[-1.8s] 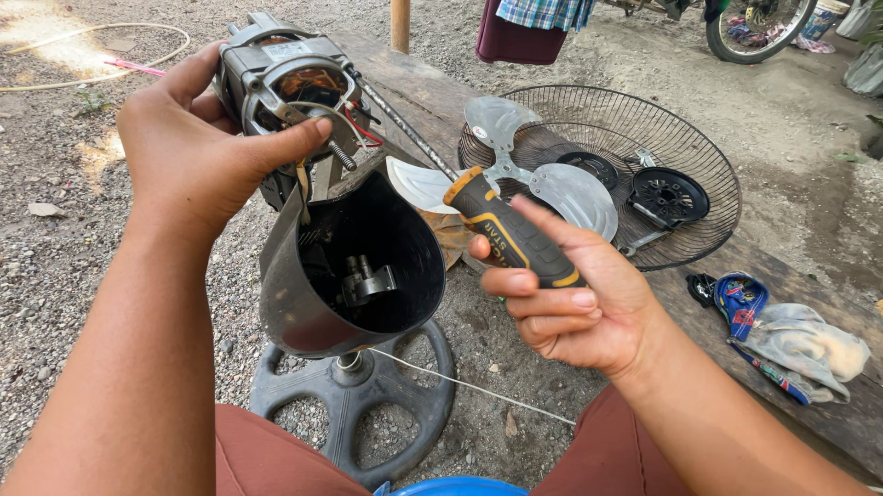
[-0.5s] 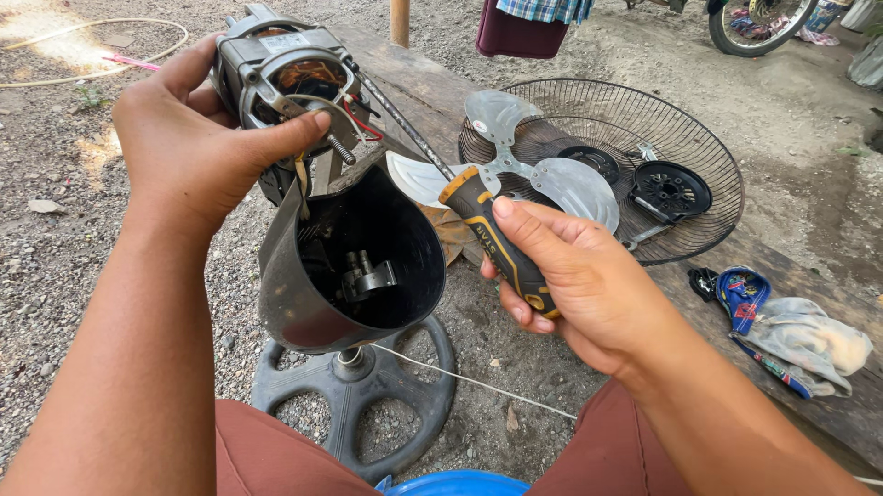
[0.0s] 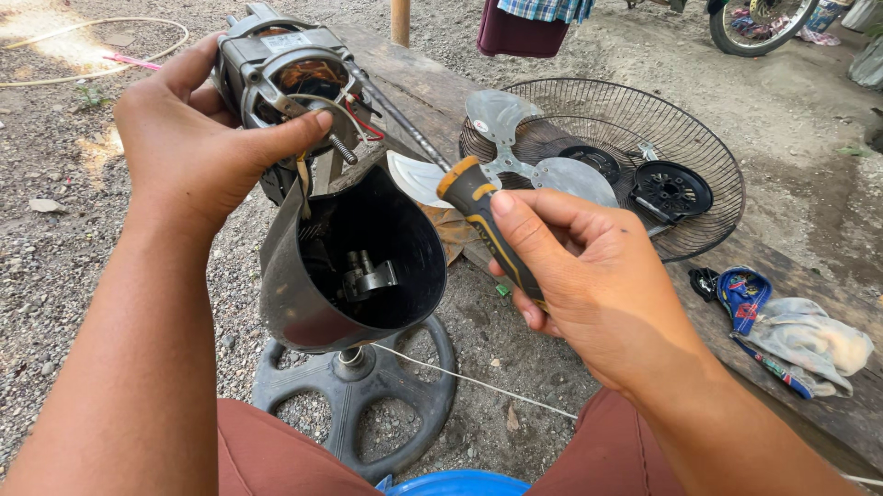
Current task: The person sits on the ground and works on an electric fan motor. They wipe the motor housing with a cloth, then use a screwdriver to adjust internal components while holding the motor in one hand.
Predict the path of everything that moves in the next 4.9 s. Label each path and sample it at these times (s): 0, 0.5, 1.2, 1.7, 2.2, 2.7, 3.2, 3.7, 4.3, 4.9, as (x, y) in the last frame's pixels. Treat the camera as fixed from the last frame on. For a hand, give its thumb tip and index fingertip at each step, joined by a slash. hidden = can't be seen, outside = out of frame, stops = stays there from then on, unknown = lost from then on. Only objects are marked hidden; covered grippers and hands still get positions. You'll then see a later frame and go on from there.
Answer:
black and yellow screwdriver: (476, 200) (486, 205) (478, 108) (411, 42) (478, 208) (475, 218) (474, 216) (478, 193) (481, 193) (485, 198)
left hand: (317, 120)/(239, 39) (316, 121)/(227, 36) (315, 127)/(231, 43) (314, 127)/(232, 44) (318, 127)/(229, 40) (317, 123)/(247, 40) (317, 126)/(226, 40) (315, 123)/(229, 41) (315, 124)/(229, 44) (324, 138)/(243, 55)
right hand: (506, 205)/(474, 216) (523, 216)/(491, 225) (421, 124)/(453, 116) (356, 77)/(392, 70) (446, 216)/(452, 203) (446, 229)/(447, 222) (443, 227)/(448, 224) (463, 188)/(458, 222) (493, 199)/(477, 206) (540, 172)/(489, 202)

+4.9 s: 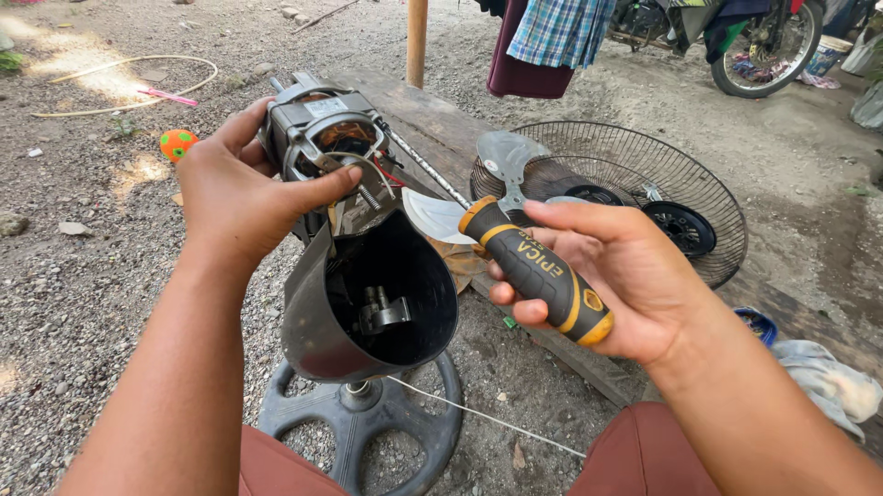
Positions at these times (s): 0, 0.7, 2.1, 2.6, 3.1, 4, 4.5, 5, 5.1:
black and yellow screwdriver: (497, 231) (506, 225) (518, 218) (523, 207) (516, 215) (511, 226) stops
right hand: (547, 209)/(500, 234) (566, 226)/(513, 236) (568, 252)/(566, 231) (580, 254)/(605, 210) (578, 229)/(582, 239) (583, 237)/(568, 281) (555, 277)/(584, 254) (548, 300)/(585, 243) (545, 291)/(585, 235)

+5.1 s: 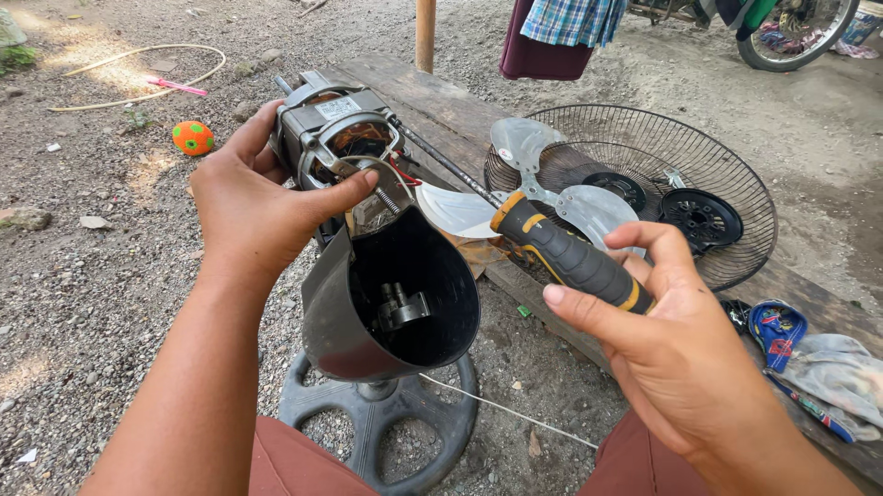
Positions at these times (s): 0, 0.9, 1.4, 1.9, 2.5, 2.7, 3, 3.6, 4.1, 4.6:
right hand: (561, 294)/(602, 234) (571, 287)/(593, 261) (583, 284)/(603, 247) (607, 235)/(578, 272) (599, 248)/(563, 285) (603, 234)/(561, 278) (567, 289)/(577, 261) (573, 285)/(577, 262) (617, 228)/(565, 264) (587, 271)/(590, 261)

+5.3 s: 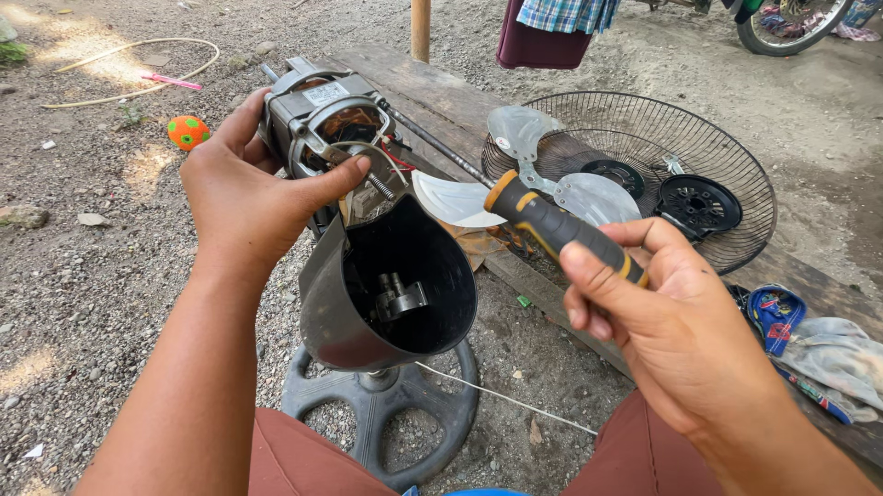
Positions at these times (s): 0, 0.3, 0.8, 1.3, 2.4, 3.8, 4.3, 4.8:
right hand: (580, 256)/(591, 243) (616, 215)/(584, 271) (602, 223)/(571, 270) (577, 266)/(592, 234) (619, 219)/(607, 253) (606, 221)/(608, 219) (624, 199)/(605, 236) (579, 236)/(567, 269)

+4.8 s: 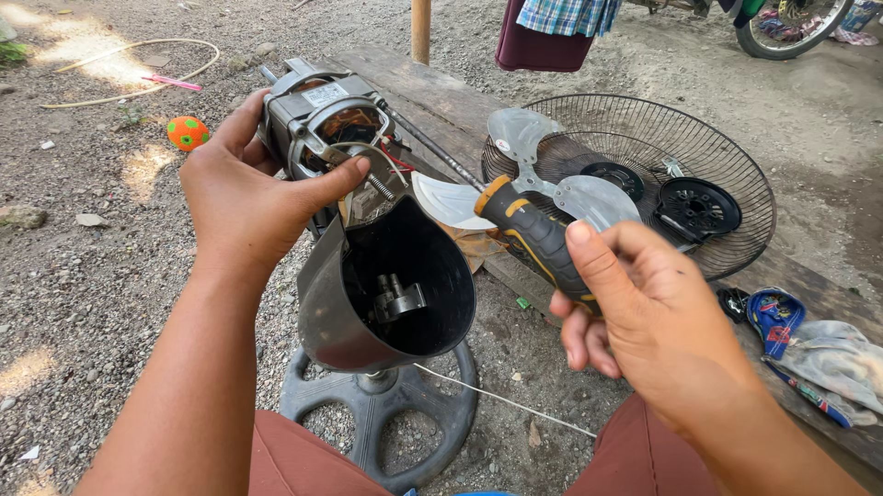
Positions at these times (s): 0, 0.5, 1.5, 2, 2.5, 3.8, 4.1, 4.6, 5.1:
right hand: (580, 236)/(568, 269) (571, 259)/(573, 261) (599, 248)/(605, 225) (586, 261)/(594, 232) (613, 223)/(572, 267) (564, 280)/(559, 268) (594, 231)/(571, 275) (581, 236)/(593, 228) (580, 250)/(597, 228)

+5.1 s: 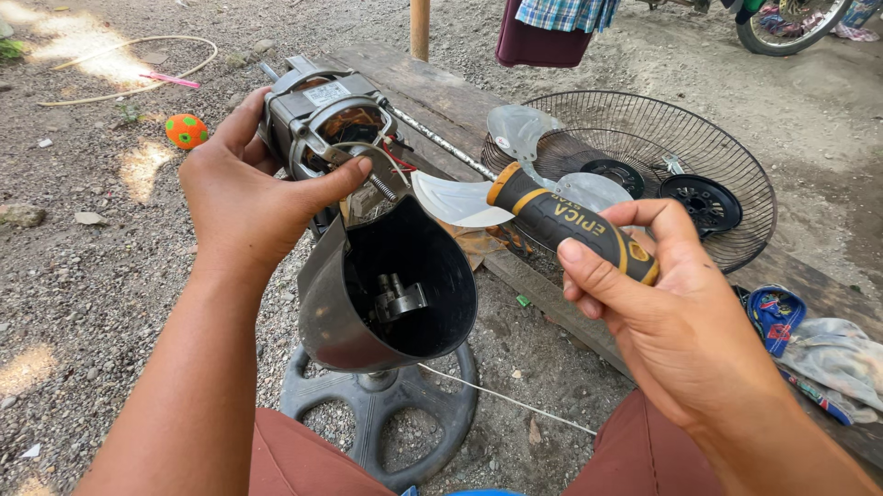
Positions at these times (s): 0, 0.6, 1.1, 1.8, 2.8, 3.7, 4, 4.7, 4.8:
black and yellow screwdriver: (524, 198) (514, 212) (522, 201) (522, 201) (522, 200) (526, 188) (528, 191) (523, 182) (519, 190)
right hand: (581, 248)/(599, 226) (565, 274)/(586, 241) (606, 236)/(597, 234) (577, 256)/(598, 224) (616, 196)/(591, 277) (597, 224)/(603, 216) (628, 183)/(592, 235) (620, 194)/(593, 252) (610, 201)/(578, 250)

